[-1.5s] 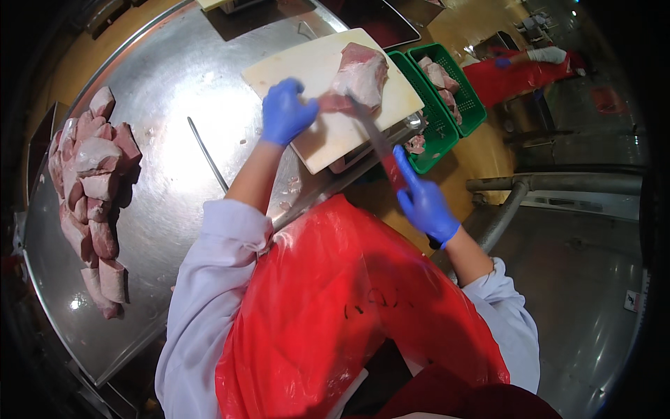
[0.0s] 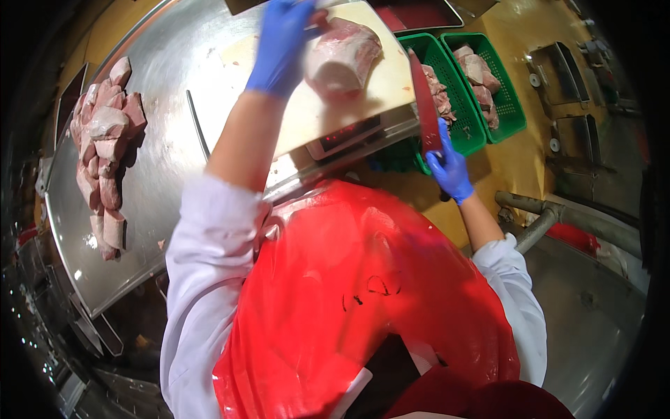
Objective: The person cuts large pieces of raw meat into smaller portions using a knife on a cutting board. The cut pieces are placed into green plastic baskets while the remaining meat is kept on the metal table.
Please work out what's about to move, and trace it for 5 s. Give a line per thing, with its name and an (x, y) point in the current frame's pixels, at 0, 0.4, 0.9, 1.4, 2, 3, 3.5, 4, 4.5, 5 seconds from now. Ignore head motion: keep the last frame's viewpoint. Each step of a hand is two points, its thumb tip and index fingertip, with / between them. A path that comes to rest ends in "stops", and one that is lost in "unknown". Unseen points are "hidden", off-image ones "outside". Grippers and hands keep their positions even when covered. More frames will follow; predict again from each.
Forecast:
large butcher knife: (428, 120) (319, 77) (418, 134) (307, 74) (339, 92) (449, 136) (437, 92) (397, 35) (391, 118) (341, 73)
large piece of raw pork: (343, 59) (343, 59) (343, 59) (341, 54) (342, 57) (347, 49) (360, 75) (354, 62) (366, 66) (371, 61)
thin meat trimming: hidden hidden hidden (317, 101) (301, 102) hidden hidden hidden hidden hidden
left hand: (304, 10)/(302, 4) outside (319, 87)/(306, 92) (308, 98)/(303, 104) (280, 109)/(276, 112) (360, 56)/(325, 22) (321, 75)/(291, 72) (324, 77)/(319, 81) (314, 86)/(309, 90) (334, 97)/(332, 93)
right hand: (429, 156)/(440, 121) (367, 115)/(347, 84) (445, 159)/(432, 131) (360, 113)/(333, 79) (394, 131)/(365, 92) (450, 169)/(461, 135) (429, 122)/(446, 87) (391, 55)/(403, 16) (434, 156)/(410, 123) (386, 113)/(366, 77)

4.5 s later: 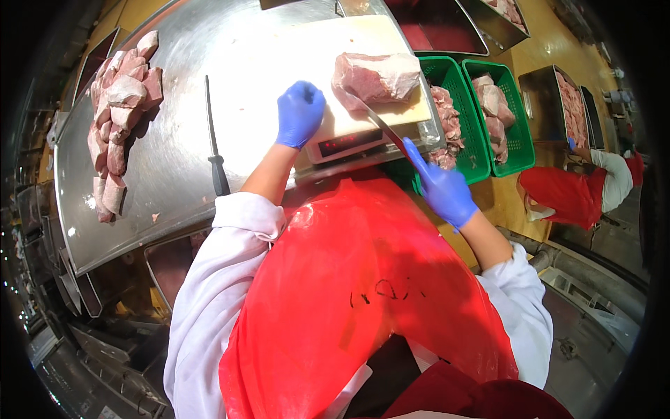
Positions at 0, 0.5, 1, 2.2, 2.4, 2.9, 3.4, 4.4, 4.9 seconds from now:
large butcher knife: (390, 134) (346, 83) (413, 119) (351, 65) (340, 133) (373, 53) (386, 99) (369, 126) (396, 131)
large piece of raw pork: (375, 80) (379, 75) (365, 77) (390, 76) (379, 82) (386, 75) (383, 86) stops
left hand: (320, 92)/(315, 95) (337, 105)/(335, 101) (300, 97)/(296, 91) (337, 73)/(332, 73) (318, 63)/(310, 62) (329, 40)/(332, 33) (357, 68)/(353, 63) (324, 73)/(328, 71) (317, 91)/(312, 80)
right hand: (428, 177)/(408, 141) (386, 128)/(369, 90) (418, 161)/(427, 114) (343, 97)/(366, 59) (340, 172)/(357, 125) (365, 69)/(391, 52) (377, 117)/(409, 81) (408, 183)/(384, 128) (437, 176)/(409, 135)

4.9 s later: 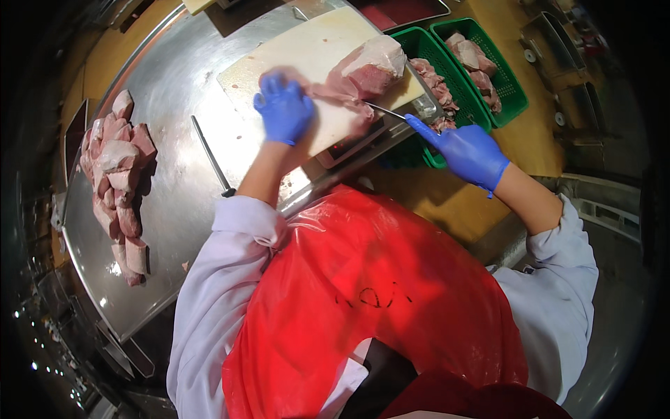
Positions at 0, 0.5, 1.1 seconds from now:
large butcher knife: (398, 115) (382, 102) (447, 123)
left hand: (309, 98)/(299, 89) (357, 120)/(352, 107) (288, 78)/(284, 69)
right hand: (448, 146)/(411, 115) (427, 126)/(392, 101) (475, 146)/(460, 115)

